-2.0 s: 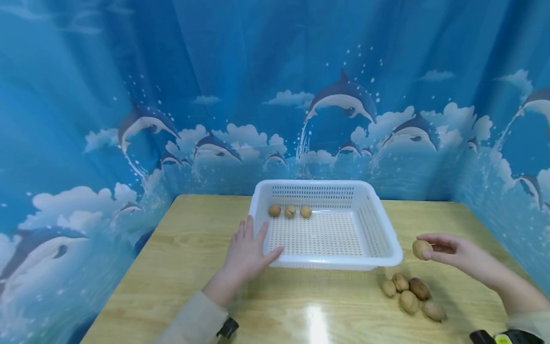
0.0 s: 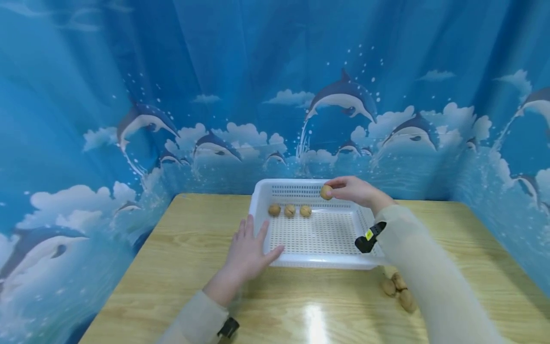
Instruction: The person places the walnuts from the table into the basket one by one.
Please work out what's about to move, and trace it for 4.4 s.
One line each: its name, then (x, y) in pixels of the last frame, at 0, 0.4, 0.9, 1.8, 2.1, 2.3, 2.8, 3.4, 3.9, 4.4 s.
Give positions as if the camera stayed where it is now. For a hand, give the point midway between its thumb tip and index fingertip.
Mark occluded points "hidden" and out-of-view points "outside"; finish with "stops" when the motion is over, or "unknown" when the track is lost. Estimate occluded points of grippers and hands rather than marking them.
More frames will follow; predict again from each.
light brown walnut: (327, 192) (321, 199) (320, 209) stops
dark brown walnut: (418, 287) (418, 287) (418, 287) (418, 287) (418, 287) (418, 287) (418, 287) (418, 287) (419, 287) (423, 273)
right hand: (324, 190) (319, 199) (318, 208) (344, 191) (373, 208) (391, 221) (416, 252) (419, 276) (417, 281) (422, 269)

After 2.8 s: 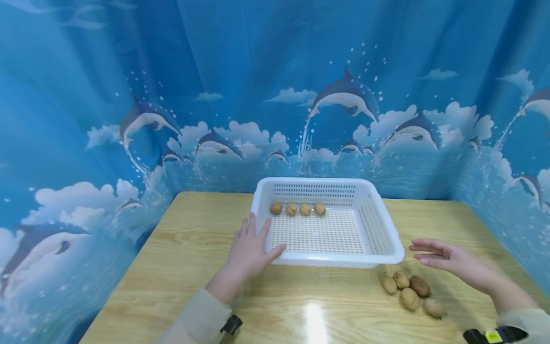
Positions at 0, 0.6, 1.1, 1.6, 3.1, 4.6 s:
dark brown walnut: (419, 286) (419, 286) (420, 285) (424, 272) (405, 228) (355, 186)
right hand: (418, 250) (421, 275) (418, 280) (424, 268) (405, 222) (352, 182)

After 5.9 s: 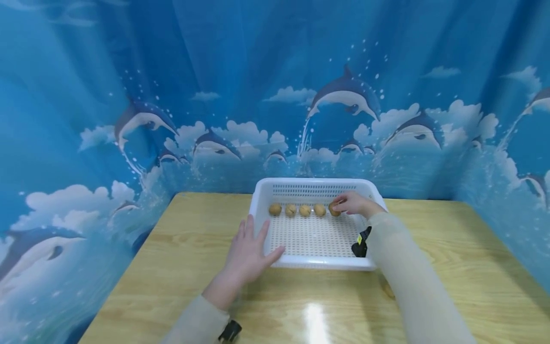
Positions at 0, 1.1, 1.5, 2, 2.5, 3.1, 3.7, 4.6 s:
pale walnut: (437, 313) (437, 313) (437, 313) (437, 313) (437, 313) (437, 311) (436, 283) (425, 244)
right hand: (331, 207) (345, 184) (371, 191) (410, 224) (428, 281) (434, 305) (433, 280) (423, 238)

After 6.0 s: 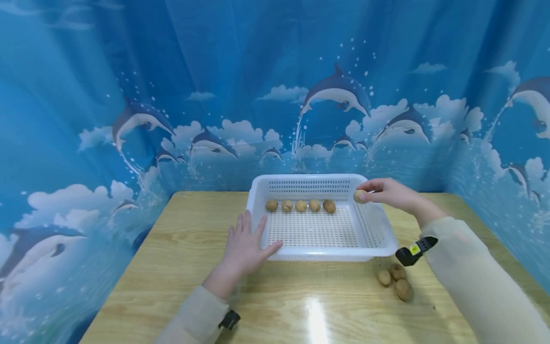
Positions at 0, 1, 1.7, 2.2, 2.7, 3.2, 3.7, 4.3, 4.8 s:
pale walnut: (361, 196) (346, 190) (344, 204) (350, 217) stops
mottled tan walnut: (398, 272) (398, 272) (398, 272) (398, 272) (398, 272) (398, 272) (397, 271) (401, 260) (408, 239)
right hand: (356, 194) (341, 187) (339, 200) (350, 184) (380, 198) (401, 236) (394, 265) (397, 258) (407, 235)

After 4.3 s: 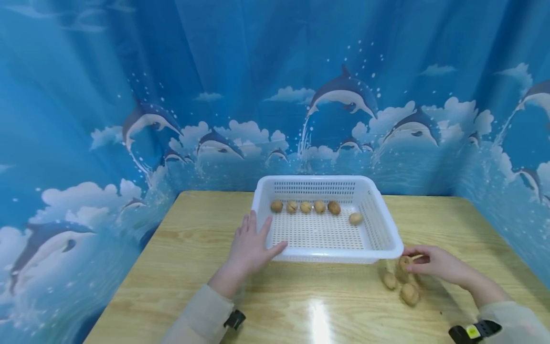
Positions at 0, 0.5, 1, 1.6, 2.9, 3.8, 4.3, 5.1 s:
mottled tan walnut: (407, 264) (415, 242) (394, 228) (357, 208) (294, 202) (280, 217) (273, 220) (273, 220)
right hand: (403, 262) (413, 238) (393, 224) (355, 205) (292, 200) (278, 214) (305, 184) (393, 220)

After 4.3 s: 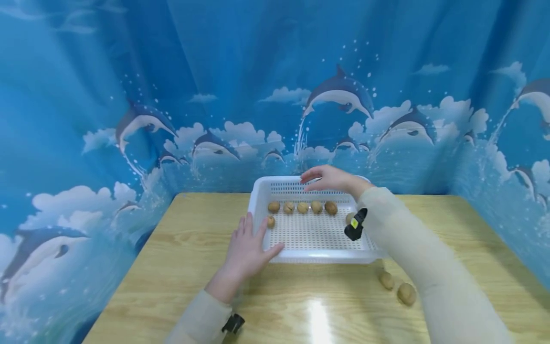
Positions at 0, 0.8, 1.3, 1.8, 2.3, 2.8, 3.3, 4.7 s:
large tan walnut: (407, 293) (407, 293) (407, 293) (406, 293) (416, 262) (407, 245) (381, 232) (327, 206)
right hand: (301, 185) (390, 220) (406, 267) (403, 291) (416, 262) (407, 243) (379, 230) (324, 206)

